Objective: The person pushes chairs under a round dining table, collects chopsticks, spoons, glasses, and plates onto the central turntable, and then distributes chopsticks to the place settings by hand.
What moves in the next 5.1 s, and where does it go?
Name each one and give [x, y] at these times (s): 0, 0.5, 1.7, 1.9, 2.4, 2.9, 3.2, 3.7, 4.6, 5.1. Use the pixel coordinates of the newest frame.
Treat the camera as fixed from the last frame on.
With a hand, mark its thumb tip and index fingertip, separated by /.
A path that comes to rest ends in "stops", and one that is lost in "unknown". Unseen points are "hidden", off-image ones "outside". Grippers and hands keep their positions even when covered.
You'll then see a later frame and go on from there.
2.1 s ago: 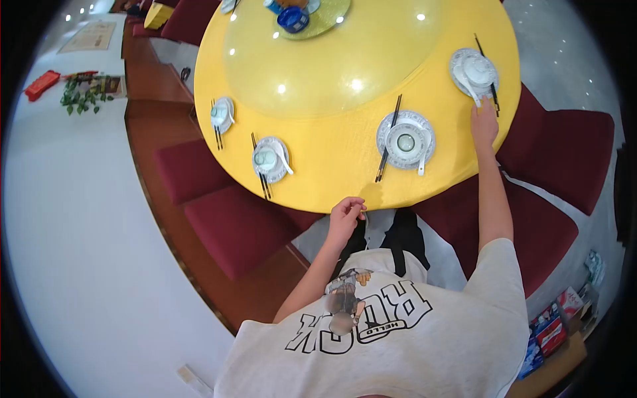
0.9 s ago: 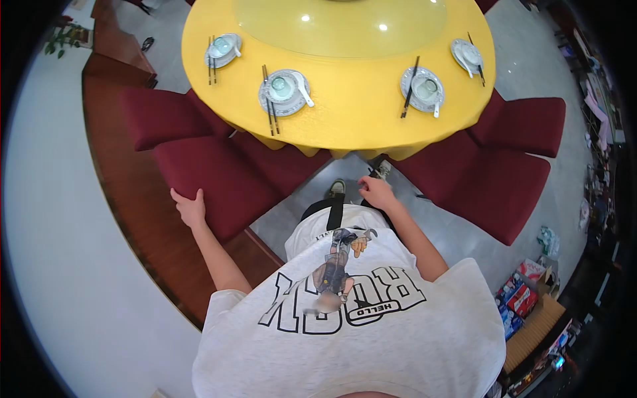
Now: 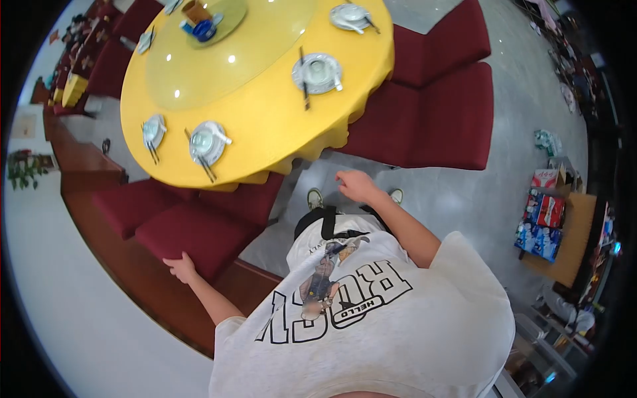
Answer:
dark red covered chair: [436, 119] [436, 119] [433, 124] [429, 115] [399, 118] [402, 129] stops
dark red covered chair: [446, 45] [446, 45] [446, 45] [446, 45] [446, 45] [448, 32] [445, 41] [434, 35] [422, 11] [414, 8]
left hand: [183, 254]/[163, 261] [461, 132]/[450, 115] [490, 124]/[484, 109] [491, 118]/[486, 100] [478, 112]/[472, 97] [504, 42]/[499, 27] [488, 39]/[481, 23] [472, 25]/[461, 11] outside outside
right hand: [342, 189]/[340, 181] [488, 180]/[487, 175] [490, 97]/[482, 87] [485, 86]/[479, 77] [497, 86]/[495, 78] [502, 38]/[499, 36] [478, 1]/outside outside outside outside

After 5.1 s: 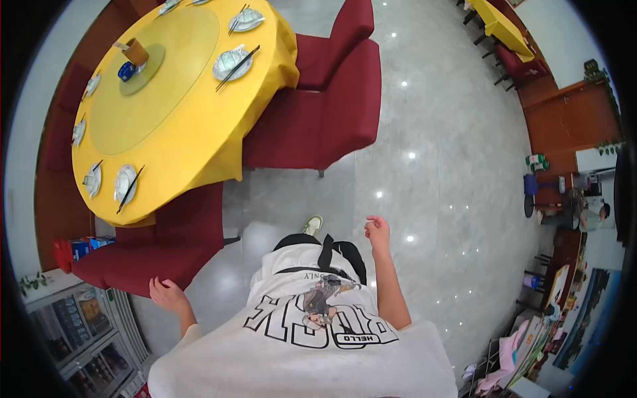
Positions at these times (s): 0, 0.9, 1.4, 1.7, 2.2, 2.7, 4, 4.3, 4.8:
dark red covered chair: [333, 114] [337, 101] [339, 115] [341, 113] [325, 102] [317, 97] [316, 85] stops
dark red covered chair: [338, 42] [338, 42] [338, 42] [338, 42] [338, 42] [338, 42] [324, 29] [323, 26] [318, 25]
left hand: [161, 282]/[155, 279] [375, 113]/[362, 107] [352, 133]/[349, 129] [348, 140]/[347, 134] [321, 127]/[320, 121] [313, 109]/[307, 110] outside outside outside
right hand: [366, 228]/[364, 223] [414, 109]/[411, 109] [359, 46]/[358, 45] [359, 44]/[358, 46] [339, 33]/[339, 36] [354, 12]/[350, 8] outside outside outside

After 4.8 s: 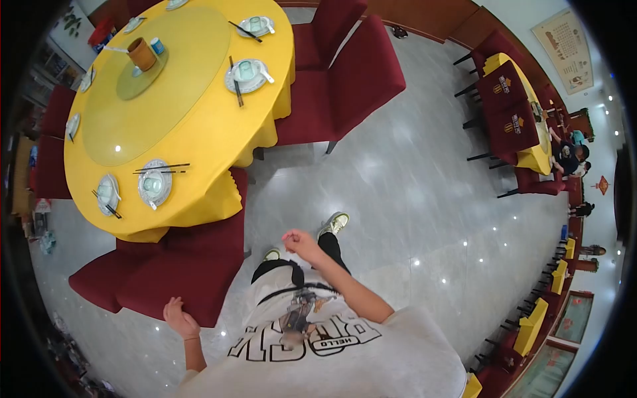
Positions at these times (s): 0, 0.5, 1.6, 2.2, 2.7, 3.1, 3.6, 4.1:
dark red covered chair: [353, 90] [353, 90] [345, 76] [341, 83] [328, 83] stops
left hand: [187, 312]/[184, 304] [224, 271]/[210, 280] [400, 63]/[385, 52] [380, 71]/[375, 69] [355, 63]/[348, 65] stops
right hand: [285, 242]/[283, 236] [395, 154]/[392, 152] [400, 30]/[397, 26] [368, 20]/[362, 16] unknown

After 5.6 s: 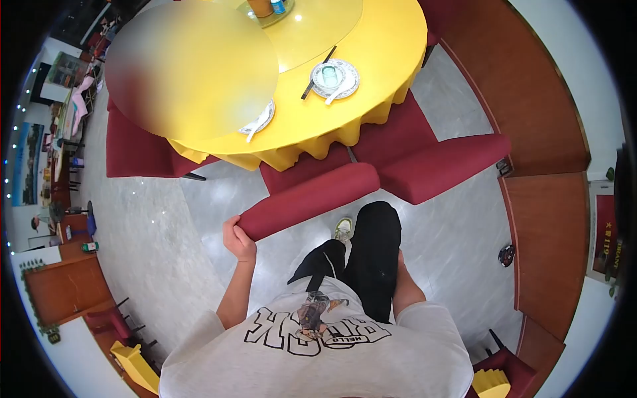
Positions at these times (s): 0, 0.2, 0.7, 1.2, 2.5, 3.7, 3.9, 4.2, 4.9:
dark red covered chair: [430, 161] [430, 161] [430, 161] [433, 157] [435, 107] stops
dark red covered chair: hidden hidden [435, 3] [435, 3] [435, 3] outside outside outside outside
left hand: [236, 226]/[239, 218] [237, 226]/[240, 218] [297, 205]/[296, 194] [451, 163]/[445, 160] [500, 33]/[497, 30] outside outside outside outside
right hand: [393, 245]/[383, 243] [395, 246]/[386, 246] [502, 181]/[500, 180] [501, 136]/[500, 132] [508, 55]/[505, 49] outside outside outside outside

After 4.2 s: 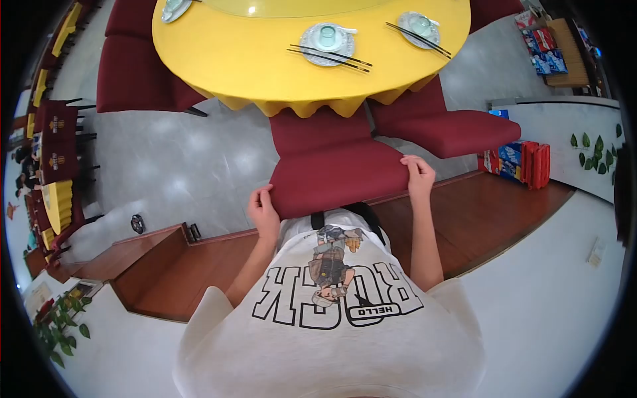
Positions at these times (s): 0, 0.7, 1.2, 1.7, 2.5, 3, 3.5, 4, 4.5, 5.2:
dark red covered chair: [336, 171] [340, 140] stops
dark red covered chair: [448, 127] [448, 127] [448, 127] [447, 122] [446, 107] [467, 93] stops
left hand: [263, 190]/[271, 189] [270, 155]/[275, 155] [284, 146]/[283, 140] [461, 154]/[472, 138] [469, 129]/[475, 106] [524, 118]/[525, 104] [551, 85]/[551, 81] [533, 39]/[531, 32] [526, 4]/outside outside
right hand: [409, 160]/[405, 162] [418, 120]/[412, 122] [446, 163]/[445, 158] [513, 140]/[517, 143] [507, 113]/[522, 111] [511, 122]/[505, 119] [540, 119]/[539, 119] [537, 53]/[536, 54] [518, 5]/outside outside

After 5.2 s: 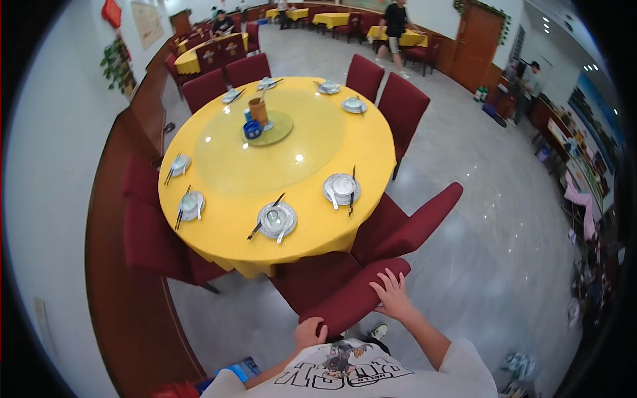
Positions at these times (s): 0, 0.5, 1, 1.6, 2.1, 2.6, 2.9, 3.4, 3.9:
dark red covered chair: [343, 294] [344, 292] [349, 288] [359, 282] stops
dark red covered chair: [408, 224] [408, 224] [408, 224] [419, 219] [414, 219] [422, 204] [414, 206] stops
pair of black chopsticks: [352, 189] [352, 189] [352, 189] [352, 189] [352, 189] [352, 189] [352, 189] [352, 184] [366, 173]
left hand: [325, 327]/[321, 320] [324, 317]/[322, 316] [369, 294]/[362, 292] [430, 235]/[424, 217] [425, 226]/[414, 211] [455, 189]/[443, 180] [431, 182]/[423, 185] [356, 208]/[351, 209] [381, 190]/[382, 196]
right hand: [374, 310]/[373, 285] [381, 296]/[379, 275] [405, 298]/[400, 280] [456, 202]/[464, 198] [449, 185]/[456, 181] [461, 194]/[457, 193] [464, 198]/[461, 198] [452, 173]/[449, 173] [419, 150]/[416, 152]

